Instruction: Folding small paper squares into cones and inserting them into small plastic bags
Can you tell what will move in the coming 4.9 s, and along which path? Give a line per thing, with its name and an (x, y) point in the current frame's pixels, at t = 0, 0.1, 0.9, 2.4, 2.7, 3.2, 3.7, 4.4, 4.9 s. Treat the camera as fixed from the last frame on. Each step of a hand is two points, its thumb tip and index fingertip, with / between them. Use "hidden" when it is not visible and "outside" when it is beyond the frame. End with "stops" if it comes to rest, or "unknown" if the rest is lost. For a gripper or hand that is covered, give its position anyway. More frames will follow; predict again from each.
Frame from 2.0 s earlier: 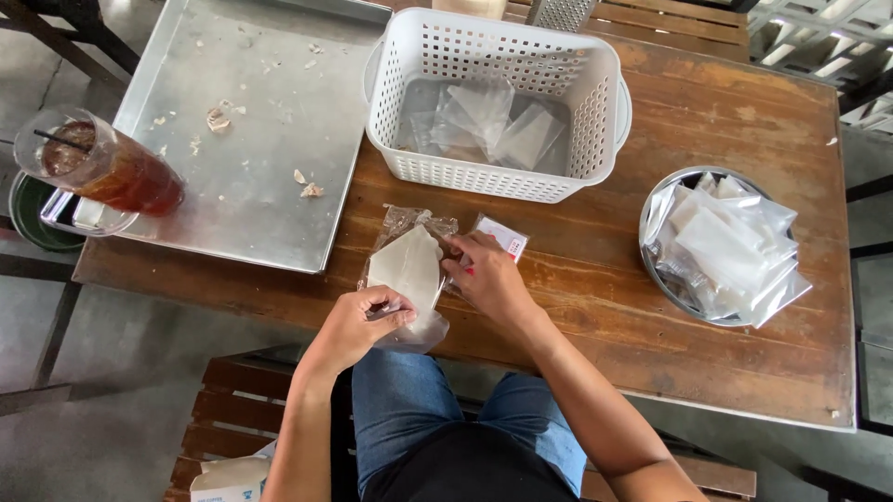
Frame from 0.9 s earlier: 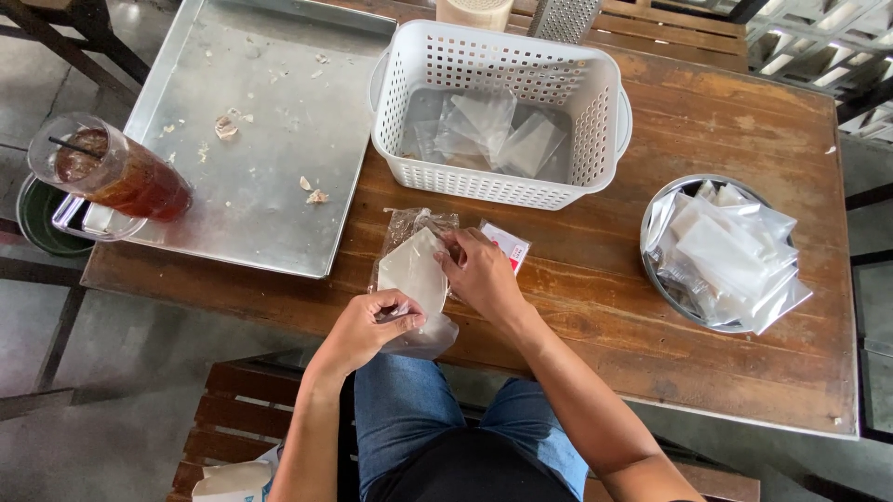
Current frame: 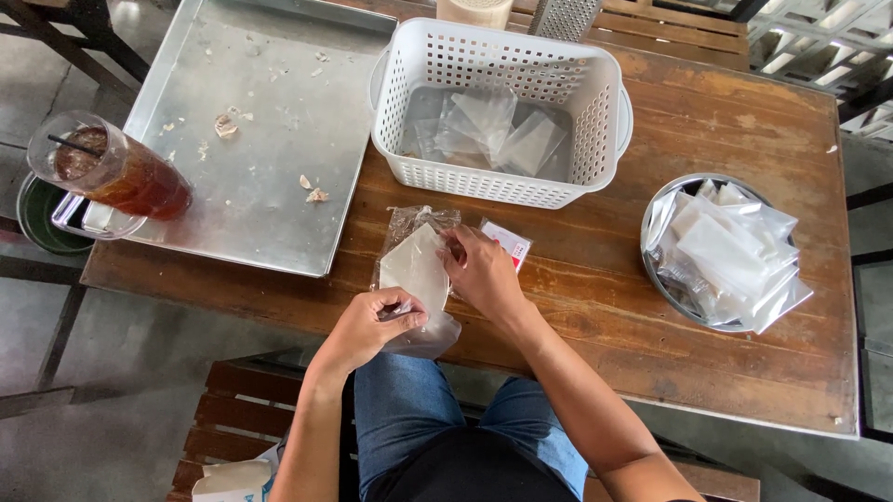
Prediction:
white paper filter: (416, 266) (416, 266) (416, 265) (498, 249) (499, 258) (492, 270) (494, 283) stops
small clear plastic bag: (426, 332) (426, 332) (426, 333) (437, 312) (452, 322) (446, 332) (449, 338) (459, 342) (458, 335)
left hand: (428, 319)/(428, 318) (428, 320)/(427, 318) (428, 319)/(428, 317) (438, 265)/(446, 264) (468, 267)/(467, 284) (460, 269)/(463, 269) (457, 276)/(470, 261) (461, 275)/(476, 269) (462, 273)/(466, 282)
right hand: (445, 254)/(444, 236) (445, 254)/(444, 236) (441, 257)/(442, 244) (522, 221)/(524, 225) (516, 229)/(516, 235) (505, 253)/(508, 261) (516, 251)/(499, 252) (518, 271)/(501, 278) (523, 251)/(505, 237)

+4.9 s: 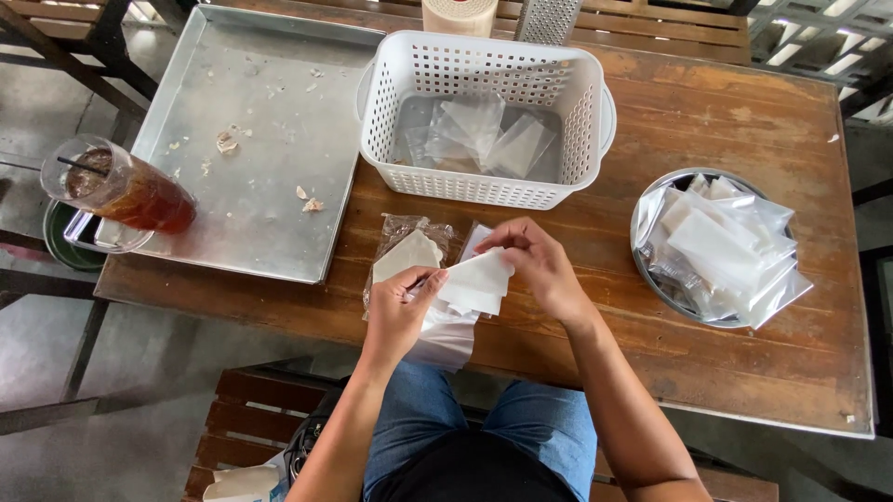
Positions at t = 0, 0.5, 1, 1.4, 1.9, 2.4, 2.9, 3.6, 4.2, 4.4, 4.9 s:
white paper filter: (476, 282) (476, 295) (477, 293) (469, 281) (472, 281) (473, 287) (478, 307) (478, 316) (486, 330) (493, 311) (480, 292)
small clear plastic bag: (442, 336) (440, 342) (440, 342) (450, 338) (447, 338) (443, 340) (440, 343) (442, 353) (446, 359) (441, 354) (439, 339)
left hand: (444, 275)/(450, 283) (455, 287)/(457, 291) (460, 287)/(459, 297) (471, 306)/(460, 292) (463, 302)/(458, 293) (444, 286)/(454, 299) (458, 297)/(462, 305) (465, 307)/(467, 319) (472, 314)/(471, 324) (460, 309)/(458, 328) (455, 295)/(458, 306)
right hand: (504, 251)/(487, 238) (474, 269)/(473, 253) (480, 266)/(477, 240) (473, 269)/(478, 266) (480, 262)/(487, 264) (476, 268)/(482, 240) (464, 278)/(469, 271) (473, 277)/(476, 283) (473, 290)/(478, 296) (485, 271)/(490, 279) (478, 263)/(478, 260)

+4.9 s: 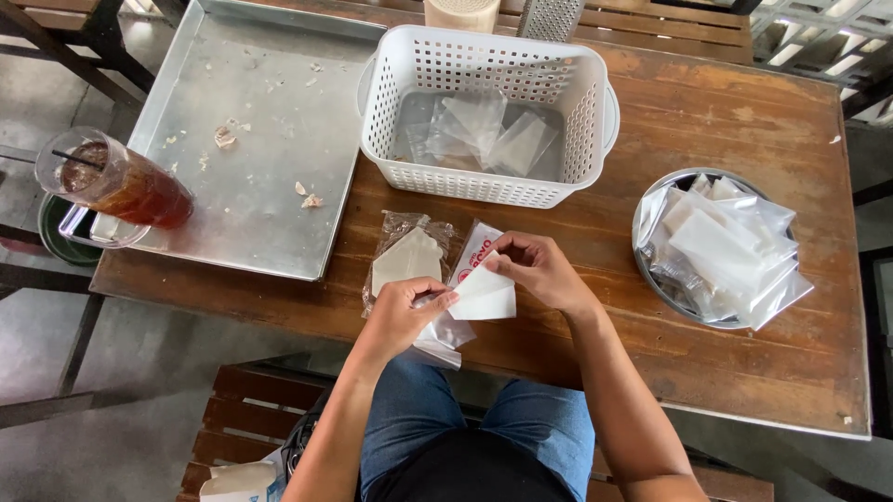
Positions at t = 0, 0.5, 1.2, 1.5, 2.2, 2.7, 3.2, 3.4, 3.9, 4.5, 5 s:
white paper filter: (483, 291) (472, 277) (473, 273) (473, 272) (482, 277) (478, 271) (481, 271) (484, 296) (490, 319) (467, 297) (481, 288)
left hand: (457, 294)/(460, 304) (443, 281)/(442, 281) (439, 277)/(442, 272) (440, 278)/(446, 266) (439, 282)/(454, 272) (442, 280)/(447, 268) (454, 281)/(457, 286) (463, 294)/(469, 302) (463, 309)/(473, 312) (433, 293)/(439, 298) (465, 309)/(470, 318)
right hand: (481, 262)/(480, 259) (485, 261)/(478, 255) (482, 267)/(476, 260) (488, 263)/(478, 258) (510, 265)/(482, 267) (483, 274)/(478, 243) (477, 279)/(474, 250) (474, 283)/(470, 277) (475, 303)/(469, 303) (507, 275)/(505, 284) (480, 276)/(485, 284)

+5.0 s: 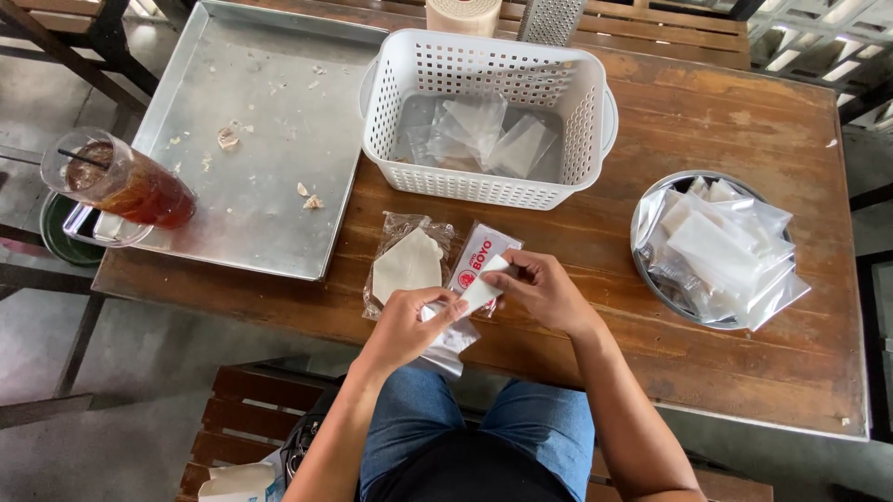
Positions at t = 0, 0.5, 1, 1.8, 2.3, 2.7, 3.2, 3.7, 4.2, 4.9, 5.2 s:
white paper filter: (481, 287) (489, 278) (495, 265) (493, 293) (489, 288) (497, 277) (494, 257) (498, 245) stops
small clear plastic bag: (446, 342) (444, 345) (452, 333) (445, 325) (445, 327) (457, 324) (454, 322) stops
left hand: (465, 307)/(470, 317) (466, 299)/(466, 312) (449, 301)/(457, 272) (450, 281)/(445, 258) (450, 282)/(442, 255) (453, 281)/(457, 283) (459, 283)/(460, 280) (449, 279)/(449, 276) stops
right hand: (480, 275)/(485, 283) (494, 269)/(490, 272) (508, 259)/(504, 262) (492, 279)/(492, 283) (491, 275)/(493, 278) (503, 259)/(503, 262) (506, 249)/(504, 248) (514, 244)/(518, 229) (518, 243)/(524, 225) stops

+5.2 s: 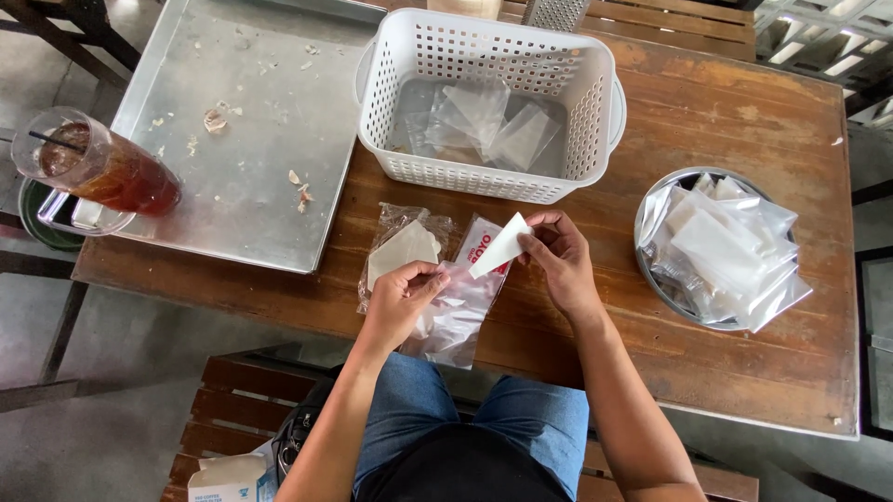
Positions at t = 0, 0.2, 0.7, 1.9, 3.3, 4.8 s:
white paper filter: (501, 247) (501, 246) (495, 248) (476, 267) (440, 312) (440, 312)
left hand: (450, 278)/(452, 277) (452, 278)/(454, 277) (451, 277)/(453, 276) (449, 275)/(455, 280) (441, 271)/(451, 274) (437, 290)/(432, 254)
right hand: (524, 237)/(529, 222) (522, 238)/(528, 224) (518, 242)/(524, 223) (496, 255)/(504, 232) (439, 310)/(440, 261) (455, 263)/(460, 249)

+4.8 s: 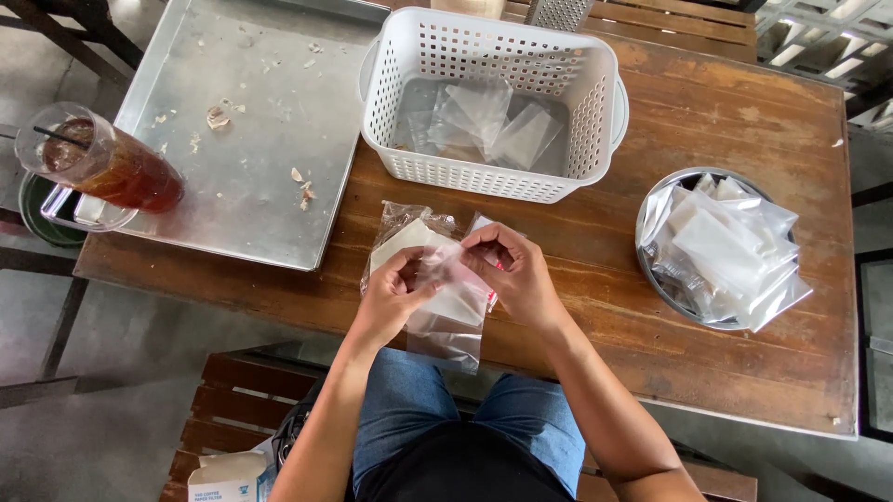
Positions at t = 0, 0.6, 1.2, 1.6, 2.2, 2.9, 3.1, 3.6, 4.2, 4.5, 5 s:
small clear plastic bag: (448, 298) (440, 294) (464, 251) (469, 246) (437, 250) (438, 250) (445, 251) (443, 254) (445, 254) (447, 252) (446, 244)
left hand: (439, 287)/(434, 252) (440, 285)/(436, 255) (443, 296)/(445, 274) (450, 297)/(448, 285) (426, 262)/(428, 260) (430, 268)/(430, 256) (433, 269)/(429, 253) (435, 274)/(430, 257) (429, 272)/(430, 268) (437, 268)/(434, 269) (423, 262)/(422, 257)
right hand: (458, 260)/(463, 247) (447, 267)/(455, 241) (478, 224)/(494, 204) (489, 212)/(511, 186) (456, 272)/(461, 267) (415, 279)/(423, 261) (426, 268)/(429, 263) (431, 267)/(434, 261) (439, 263)/(444, 269) (443, 257)/(443, 260) (437, 267)/(436, 260)

